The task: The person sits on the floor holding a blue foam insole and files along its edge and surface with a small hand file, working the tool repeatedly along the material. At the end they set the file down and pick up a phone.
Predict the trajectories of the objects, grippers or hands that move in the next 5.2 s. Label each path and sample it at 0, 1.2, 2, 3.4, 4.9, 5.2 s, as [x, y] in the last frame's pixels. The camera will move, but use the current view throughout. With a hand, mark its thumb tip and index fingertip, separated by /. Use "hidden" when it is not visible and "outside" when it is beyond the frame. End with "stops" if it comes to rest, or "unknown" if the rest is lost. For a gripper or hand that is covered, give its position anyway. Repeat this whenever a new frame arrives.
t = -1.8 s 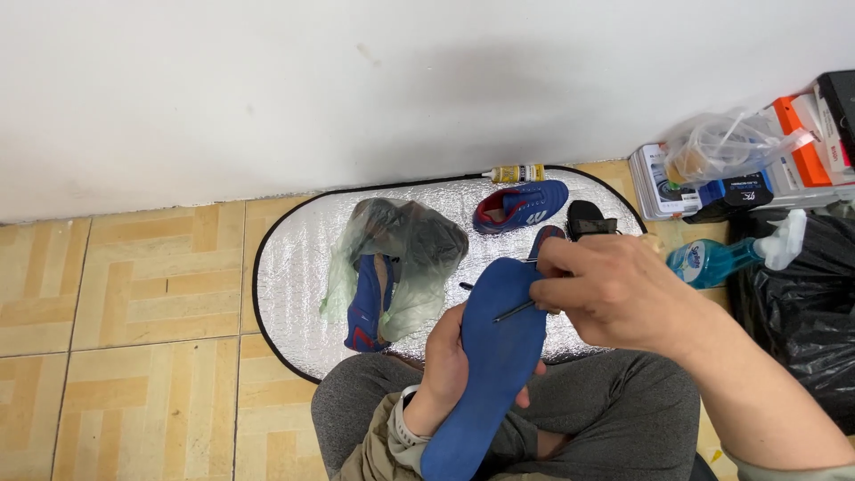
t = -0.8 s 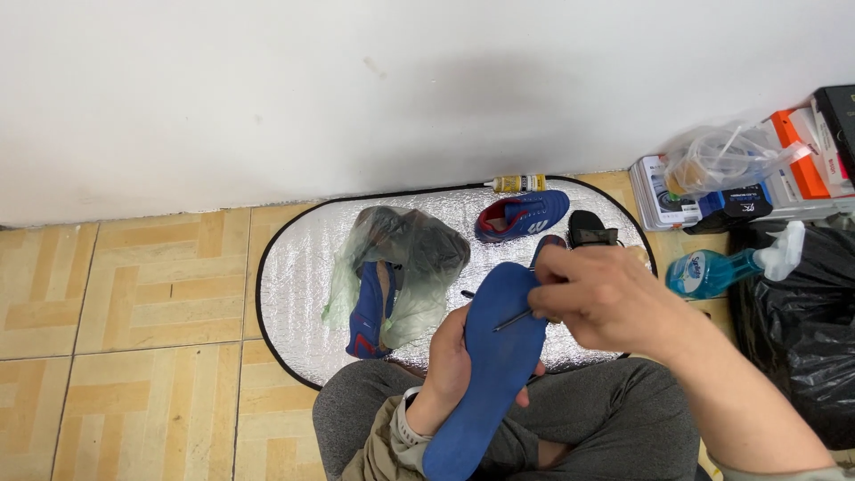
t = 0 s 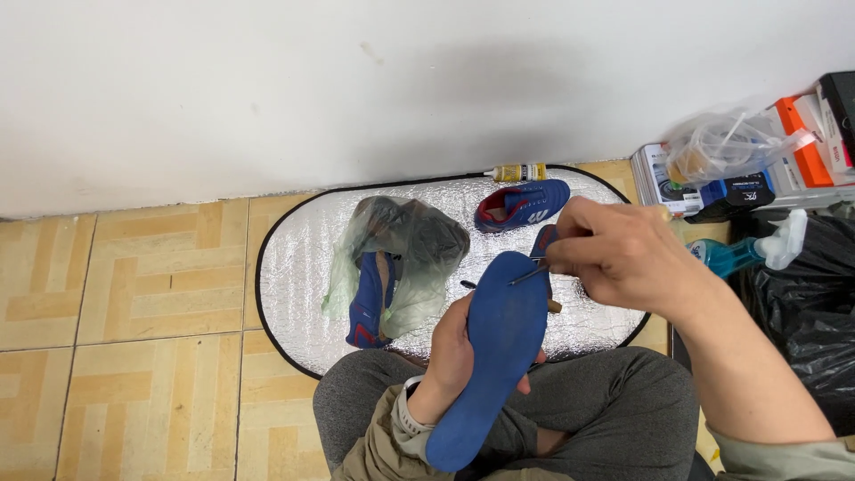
plain blue foam insole: [497, 358] [500, 361] [495, 360] [477, 294] [464, 307] [462, 306]
hand file with pale wooden handle: [545, 269] [538, 274] [525, 296] [558, 316] [489, 328] [486, 325]
left hand: [478, 293]/[530, 299] [483, 294]/[535, 295] [475, 292]/[526, 299] [410, 259]/[466, 233] [399, 275]/[456, 231] [400, 274]/[457, 230]
right hand: [586, 252]/[558, 265] [565, 267]/[547, 269] [559, 287]/[541, 296] [557, 334]/[565, 307] [495, 347]/[502, 334] [492, 342]/[499, 328]

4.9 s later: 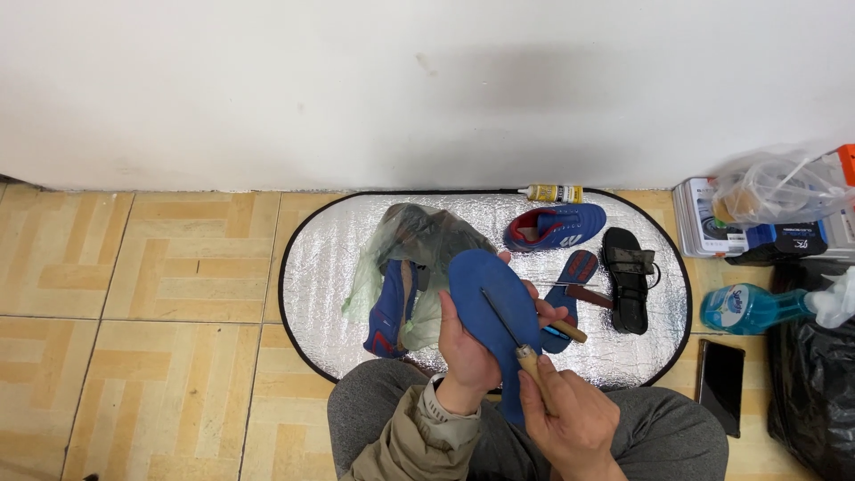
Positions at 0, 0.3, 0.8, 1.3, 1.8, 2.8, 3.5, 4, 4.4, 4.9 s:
right hand: [530, 374]/[539, 362] [527, 368]/[536, 354] [524, 384]/[534, 368] [520, 362]/[529, 348] [521, 374]/[530, 358] [518, 362]/[526, 349] [527, 362]/[538, 351] [519, 375]/[529, 366] [520, 362]/[533, 351] [521, 380]/[533, 372]

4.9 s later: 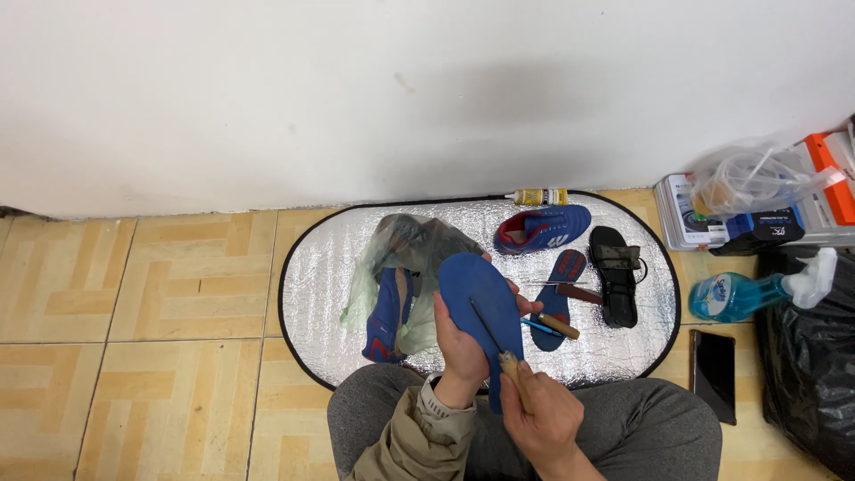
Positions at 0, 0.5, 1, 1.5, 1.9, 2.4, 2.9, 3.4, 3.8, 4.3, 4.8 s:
plain blue foam insole: [488, 329] [488, 327] [472, 320] [484, 327] [486, 329] [493, 336] [491, 333] [497, 335] [476, 328] [469, 330] [486, 334]
hand file with pale wooden handle: [506, 358] [509, 343] [514, 355] [517, 332] [525, 330] [530, 327] [536, 343] [536, 336] [533, 360] [515, 362] [515, 352]
left hand: [438, 291]/[485, 254] [435, 289]/[485, 250] [411, 286]/[466, 246] [427, 291]/[490, 260] [428, 291]/[490, 265] [440, 291]/[497, 273] [442, 289]/[493, 274] [451, 293]/[503, 276] [424, 287]/[478, 261] [420, 286]/[475, 262] [436, 292]/[491, 272]
right hand: [508, 376]/[518, 367] [511, 359]/[521, 350] [516, 373]/[531, 365] [522, 347]/[532, 339] [532, 347]/[539, 336] [539, 344]/[544, 327] [542, 359]/[549, 347] [542, 352]/[548, 343] [537, 376]/[547, 368] [522, 379]/[532, 366] [520, 369]/[528, 356]

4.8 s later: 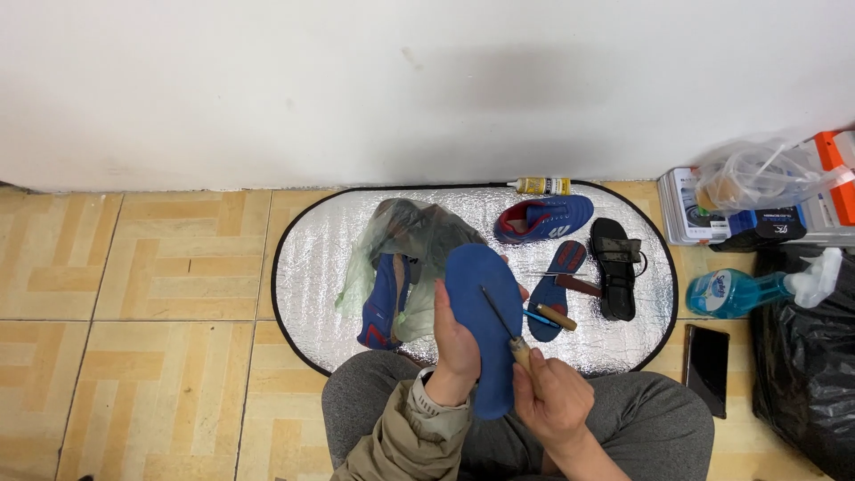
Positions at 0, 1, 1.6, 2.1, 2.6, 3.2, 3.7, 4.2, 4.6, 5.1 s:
plain blue foam insole: [489, 326] [499, 332] [500, 331] [497, 330] [504, 334] [499, 330] [499, 329] [504, 332] stops
hand file with pale wooden handle: [517, 345] [524, 334] [520, 341] [524, 349] [524, 332] [518, 327] [521, 350] [526, 334] [521, 359] [526, 336]
left hand: [439, 281]/[496, 262] [449, 286]/[502, 268] [445, 291]/[497, 277] [448, 287]/[496, 275] [455, 288]/[516, 281] [450, 283]/[506, 269] [452, 286]/[500, 271] [456, 284]/[514, 279] [453, 281]/[510, 264] [455, 282]/[521, 270]
right hand: [522, 362]/[531, 349] [528, 350]/[537, 347] [523, 356]/[532, 351] [526, 367]/[535, 363] [530, 349]/[538, 337] [524, 343]/[531, 330] [525, 366]/[533, 352] [532, 349]/[539, 341] [524, 377]/[535, 367] [530, 352]/[540, 343]

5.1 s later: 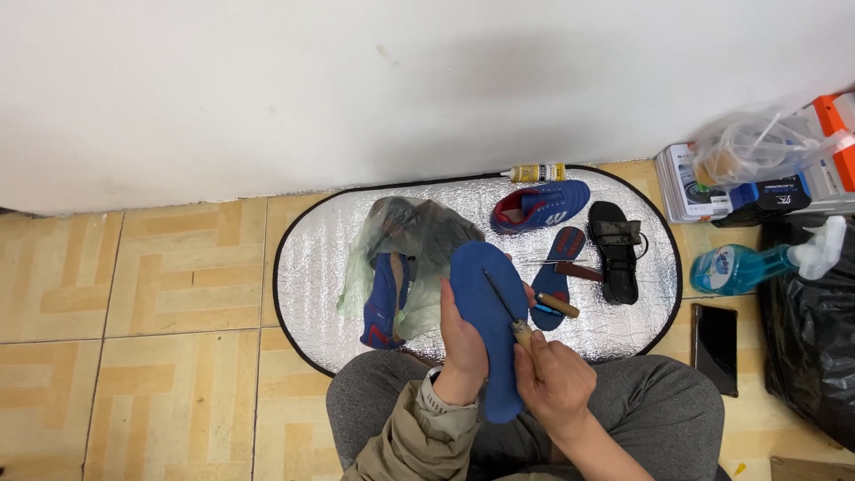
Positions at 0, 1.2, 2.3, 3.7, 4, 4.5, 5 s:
plain blue foam insole: [496, 327] [507, 327] [473, 316] [487, 324] stops
hand file with pale wooden handle: [518, 327] [528, 323] [516, 351] [509, 331] [514, 327] [515, 330] [516, 344]
left hand: [442, 279]/[508, 262] [448, 282]/[509, 270] [412, 274]/[475, 240] [433, 281]/[497, 257] stops
right hand: [524, 343]/[533, 333] [533, 337]/[540, 330] [518, 369]/[532, 360] [517, 348]/[522, 331] [520, 345]/[527, 336] [521, 347]/[528, 338] [519, 361]/[530, 342]

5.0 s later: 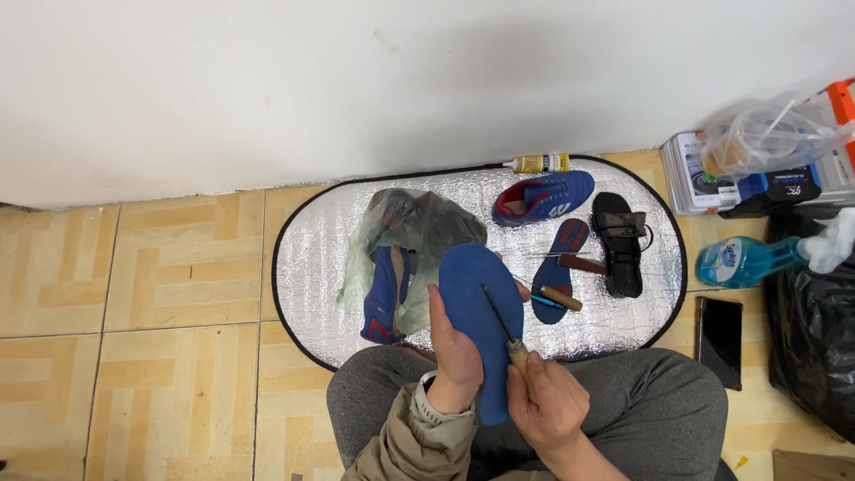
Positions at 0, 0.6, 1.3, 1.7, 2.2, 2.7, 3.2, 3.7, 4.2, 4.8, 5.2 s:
hand file with pale wooden handle: [516, 347] [511, 346] [516, 323] [527, 324] [523, 324] [530, 338] [529, 321] [523, 362] [510, 331] stops
right hand: [519, 365]/[530, 346] [514, 364]/[525, 347] [522, 340]/[531, 327] [533, 347]/[544, 337] [528, 343]/[539, 335] [533, 360]/[544, 353] [534, 341]/[544, 331] [528, 385]/[540, 378] [515, 349]/[526, 331] [517, 348]/[524, 341] [518, 353]/[524, 341]

